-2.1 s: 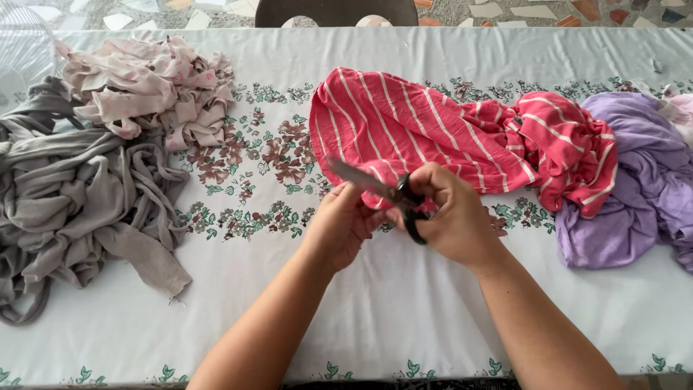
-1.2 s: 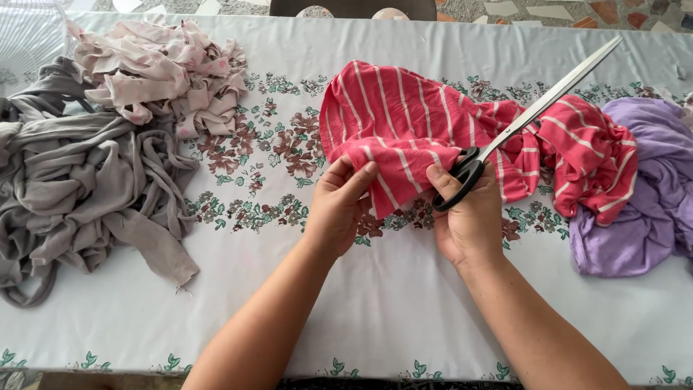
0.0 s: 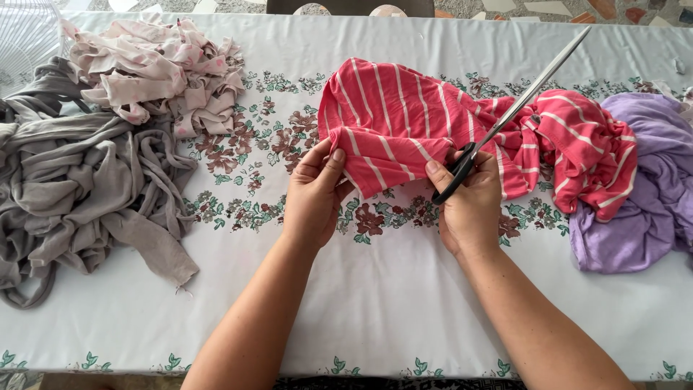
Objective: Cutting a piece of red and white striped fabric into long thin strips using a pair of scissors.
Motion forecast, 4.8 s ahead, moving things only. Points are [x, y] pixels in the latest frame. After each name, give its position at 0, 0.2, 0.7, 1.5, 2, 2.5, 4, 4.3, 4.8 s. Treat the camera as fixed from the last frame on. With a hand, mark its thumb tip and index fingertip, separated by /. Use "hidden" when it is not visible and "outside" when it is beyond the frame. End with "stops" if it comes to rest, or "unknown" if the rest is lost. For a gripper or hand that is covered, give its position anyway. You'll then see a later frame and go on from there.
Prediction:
black-handled scissors: [493, 133] [487, 133] [462, 132] [466, 130] [452, 143] [462, 155] [669, 106] [482, 162] [533, 193]
red and white striped fabric: [455, 130] [455, 130] [453, 130] [448, 129] [473, 132] [391, 111] [510, 114] [529, 105] [522, 115]
left hand: [337, 152]/[338, 139] [348, 159]/[344, 133] [370, 177]/[337, 133] [396, 198]/[396, 198] [421, 236]/[406, 229] [202, 41]/[219, 11] [373, 191]/[367, 192] [385, 210]/[378, 205] [413, 254]/[414, 235]
right hand: [427, 162]/[457, 158] [426, 164]/[456, 160] [422, 167]/[450, 161] [430, 181]/[444, 167] [415, 196]/[434, 181] [469, 186]/[489, 163] [666, 129]/[684, 120] [494, 189]/[515, 174] [556, 224]/[570, 211]

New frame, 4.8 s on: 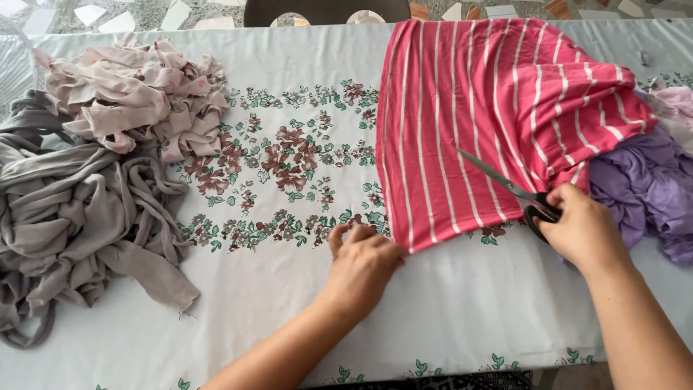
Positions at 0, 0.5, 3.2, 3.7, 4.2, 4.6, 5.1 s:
black-handled scissors: [518, 192] [539, 214] hidden [488, 224] [615, 311] [505, 227] [482, 228]
red and white striped fabric: [504, 119] [501, 144] [476, 127] [177, 181] [332, 171] [297, 152] [295, 169]
left hand: [405, 263]/[405, 244] [470, 368]/[472, 359] [257, 105]/[257, 92] unknown
right hand: [540, 222]/[553, 208] [548, 250]/[567, 234] unknown

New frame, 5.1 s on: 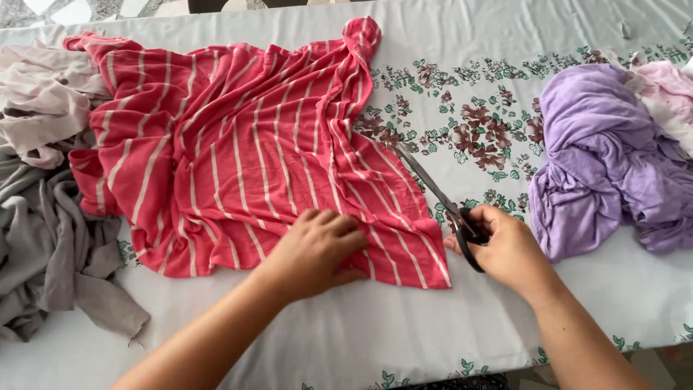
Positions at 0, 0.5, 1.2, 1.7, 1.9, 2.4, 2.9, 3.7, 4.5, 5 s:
black-handled scissors: [447, 206] [410, 91] [503, 219] [481, 113] [430, 105] [439, 91] [535, 175] [508, 25] [399, 177] [321, 192]
red and white striped fabric: [244, 157] [275, 163] [417, 142] [451, 157] [403, 120] [383, 105] [389, 167] [431, 134] [425, 132] [438, 129]
left hand: [359, 273]/[356, 242] [241, 241]/[234, 225] [445, 125]/[454, 84] [366, 187]/[386, 147] [261, 78]/[276, 42] [341, 210]/[323, 190] [278, 278]/[280, 286] [323, 45]/[316, 49] [314, 290]/[321, 280] [320, 149]/[318, 145]
right hand: [448, 244]/[459, 228] [399, 128]/[421, 111] [500, 260]/[506, 246] [480, 153]/[493, 130] [443, 133]/[455, 113] [440, 117]/[458, 109] [532, 197]/[522, 182] [496, 55]/[521, 48] [399, 213]/[402, 189] [339, 228]/[345, 206]

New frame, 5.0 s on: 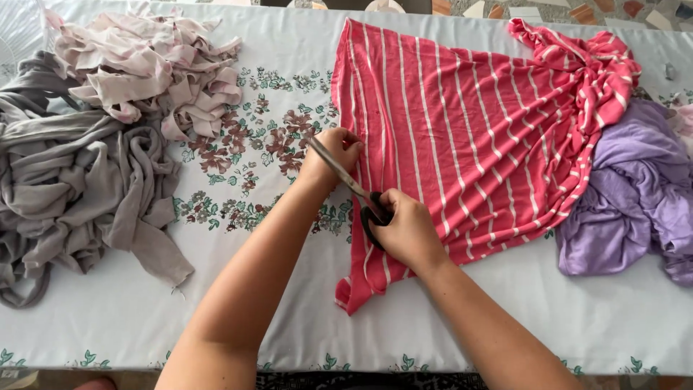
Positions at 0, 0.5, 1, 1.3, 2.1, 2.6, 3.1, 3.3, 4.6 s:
black-handled scissors: [357, 191] [426, 161] [368, 184] [364, 195] outside [549, 195] [524, 203] [531, 200] [429, 387]
red and white striped fabric: [476, 146] [476, 147] [474, 142] [472, 148] [452, 142] [470, 144] [473, 154] [469, 159] [496, 186]
left hand: [360, 151]/[358, 147] [382, 152]/[359, 160] [328, 138]/[333, 112] [332, 130]/[340, 104] outside [364, 277]/[350, 270] [381, 313]/[363, 302] [359, 328]/[346, 321] [383, 328]/[365, 314]
right hand: [370, 226]/[378, 207] [392, 214]/[402, 202] [358, 224]/[369, 209] [355, 231]/[367, 211] [538, 27]/[561, 17] [552, 224]/[574, 210] [531, 237]/[546, 219] [542, 236]/[556, 218] outside

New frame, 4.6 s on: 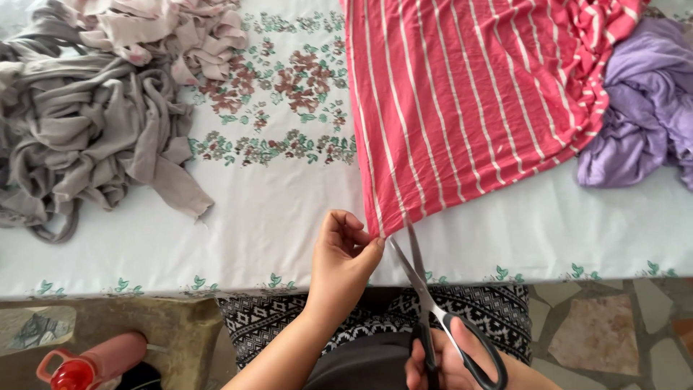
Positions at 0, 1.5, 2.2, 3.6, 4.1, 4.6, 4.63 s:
black-handled scissors: [424, 295] [416, 278] [412, 273] [410, 243] [424, 233] [409, 237] [409, 236]
red and white striped fabric: [476, 92] [470, 86] [464, 93] [463, 92] [464, 87] [463, 99] [463, 100]
left hand: [378, 241]/[361, 230] [389, 257]/[385, 213] [389, 257]/[383, 215] [389, 260]/[380, 220] [400, 258]/[398, 208] [398, 283]/[400, 241] [398, 284]/[401, 242]
right hand: [461, 316]/[418, 358] [433, 296]/[411, 329] [423, 286]/[406, 320] [420, 258]/[407, 294] [442, 235]/[420, 291] [428, 252]/[403, 293] [428, 251]/[404, 292]

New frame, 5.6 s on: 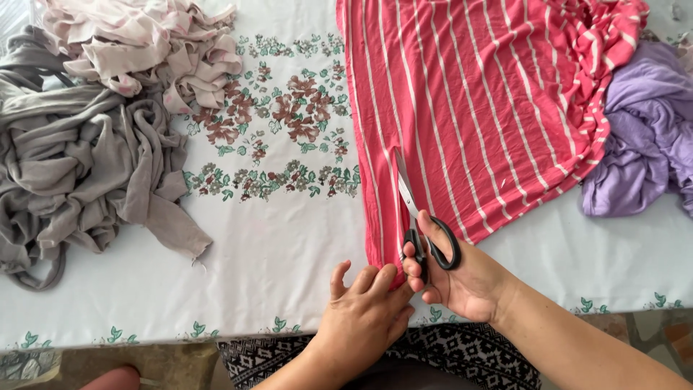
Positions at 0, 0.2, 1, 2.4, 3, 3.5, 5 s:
black-handled scissors: [410, 204] [407, 197] [409, 186] [417, 177] [394, 155] [395, 127] [391, 65]
red and white striped fabric: [482, 114] [482, 109] [479, 108] [478, 114] [477, 110] [485, 95] [479, 88]
left hand: [406, 307]/[410, 281] [406, 306]/[407, 285] [407, 306]/[413, 276] [408, 303]/[410, 235] [409, 303]/[416, 246] [406, 292]/[416, 246] [407, 225]/[426, 182]
right hand: [425, 211]/[410, 252] [426, 201]/[402, 248] [422, 189]/[399, 232] [434, 172]/[413, 218] [405, 159]/[392, 193] [400, 136]/[391, 165] [401, 66]/[392, 98]

